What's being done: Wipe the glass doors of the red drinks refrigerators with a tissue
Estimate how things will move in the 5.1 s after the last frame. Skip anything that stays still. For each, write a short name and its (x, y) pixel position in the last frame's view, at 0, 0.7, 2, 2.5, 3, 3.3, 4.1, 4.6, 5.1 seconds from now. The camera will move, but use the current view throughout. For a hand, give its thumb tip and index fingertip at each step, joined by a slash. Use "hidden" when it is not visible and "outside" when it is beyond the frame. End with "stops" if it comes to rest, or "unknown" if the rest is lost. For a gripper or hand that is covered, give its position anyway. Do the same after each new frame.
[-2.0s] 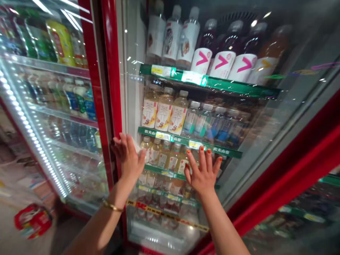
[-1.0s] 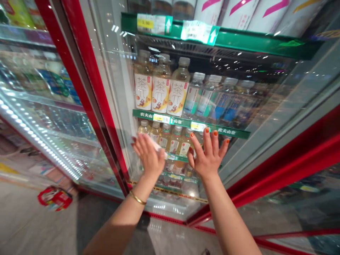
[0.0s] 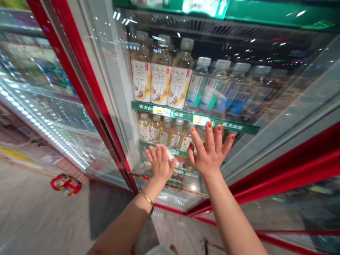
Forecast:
white tissue: (168, 155) hidden (145, 171) (152, 179) (158, 176) (177, 183) (142, 178) (145, 179) (147, 180)
left hand: (166, 158)/(154, 145) (153, 164)/(140, 156) (148, 173)/(139, 163) (161, 179)/(156, 174) (166, 176)/(165, 168) (182, 188)/(186, 181) (145, 177)/(135, 172) (151, 179)/(141, 175) (152, 179)/(140, 174)
right hand: (190, 145)/(189, 128) (205, 178)/(218, 173) unknown

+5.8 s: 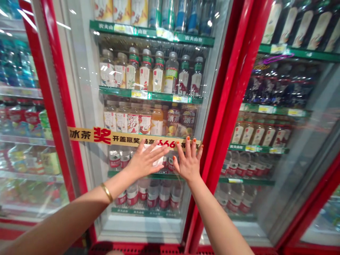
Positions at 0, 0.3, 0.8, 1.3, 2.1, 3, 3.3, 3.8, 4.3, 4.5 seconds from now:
white tissue: (155, 154) (157, 134) (158, 140) (130, 138) (99, 156) (104, 159) (123, 181) (123, 183) (113, 170) (127, 151)
left hand: (162, 164)/(169, 150) (167, 150)/(168, 128) (163, 146)/(166, 129) (146, 147)/(142, 131) (121, 162)/(101, 150) (124, 164)/(99, 156) (136, 185)/(134, 172) (137, 186)/(133, 173) (131, 170)/(120, 156) (143, 161)/(130, 145)
right hand: (173, 156)/(176, 142) (167, 160)/(177, 143) (170, 158)/(174, 143) (172, 157)/(175, 143) (175, 157)/(176, 143) stops

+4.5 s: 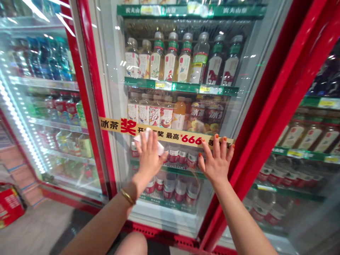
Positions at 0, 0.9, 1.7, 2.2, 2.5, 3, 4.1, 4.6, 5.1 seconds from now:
white tissue: (149, 142) (134, 137) (156, 167) (138, 165) (171, 162) (160, 146) (114, 143) (118, 131) (123, 125)
left hand: (164, 154)/(152, 137) (155, 145)/(138, 130) (168, 175)/(170, 160) (157, 171)/(153, 156) (180, 175)/(180, 159) (176, 158)/(172, 140) (135, 143)/(118, 129) (139, 136)/(123, 121) (142, 133)/(129, 115)
right hand: (199, 153)/(202, 140) (199, 153)/(201, 140) (198, 154)/(201, 140) (200, 154)/(201, 140) (200, 154)/(202, 141) (196, 154)/(200, 140) (153, 147)/(146, 129) stops

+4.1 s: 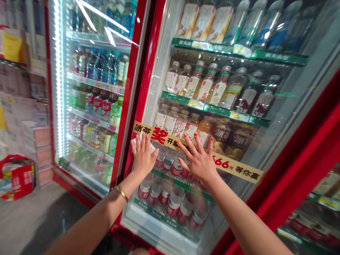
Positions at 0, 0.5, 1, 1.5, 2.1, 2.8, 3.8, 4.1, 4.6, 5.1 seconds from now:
white tissue: (143, 146) (150, 136) (156, 132) (162, 150) (158, 175) (162, 148) (167, 155) (170, 174) (177, 172) (174, 168)
left hand: (159, 150)/(150, 135) (166, 145)/(156, 128) (170, 143)/(164, 124) (171, 161)/(169, 145) (169, 183)/(170, 169) (179, 158)/(172, 141) (182, 164)/(173, 147) (181, 183)/(181, 167) (187, 184)/(189, 167) (184, 178)/(185, 161)
right hand: (178, 158)/(178, 141) (178, 158)/(178, 141) (177, 158)/(178, 141) (178, 159)/(179, 140) (178, 159)/(178, 141) (216, 175)/(227, 162) (214, 174)/(225, 160) stops

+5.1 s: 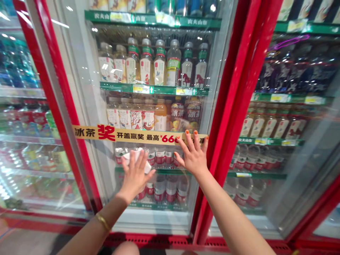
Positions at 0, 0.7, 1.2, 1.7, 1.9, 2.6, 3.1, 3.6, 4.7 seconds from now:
white tissue: (137, 161) (117, 153) (114, 155) (111, 162) (113, 162) (117, 155) (122, 166) (123, 171) (142, 140)
left hand: (152, 166)/(145, 150) (136, 158)/(118, 145) (119, 157)/(107, 144) (111, 164)/(111, 157) (108, 159)/(109, 153) (140, 171)/(126, 151) (141, 175)/(132, 158) (141, 174)/(134, 161) (160, 153)/(152, 135)
right hand: (175, 151)/(177, 136) (177, 151)/(178, 137) (159, 157)/(151, 144) (158, 154)/(152, 140) (158, 154)/(152, 139) (157, 154)/(152, 139) (156, 154)/(152, 139) (156, 154)/(152, 139) (175, 153)/(175, 140)

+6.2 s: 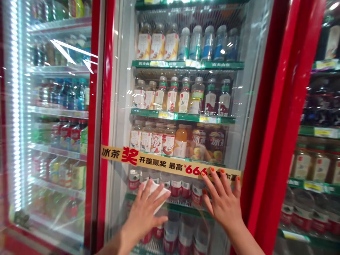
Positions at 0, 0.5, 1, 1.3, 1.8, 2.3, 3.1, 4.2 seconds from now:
white tissue: (156, 194) (133, 190) (126, 182) (160, 187) (157, 156) (144, 195) (137, 156) (165, 194)
left hand: (167, 211)/(168, 186) (151, 196)/(147, 177) (144, 187)/(133, 169) (176, 208)/(175, 186) (176, 168)/(166, 145) (159, 205)/(159, 184) (154, 166)/(144, 145) (178, 211)/(180, 190)

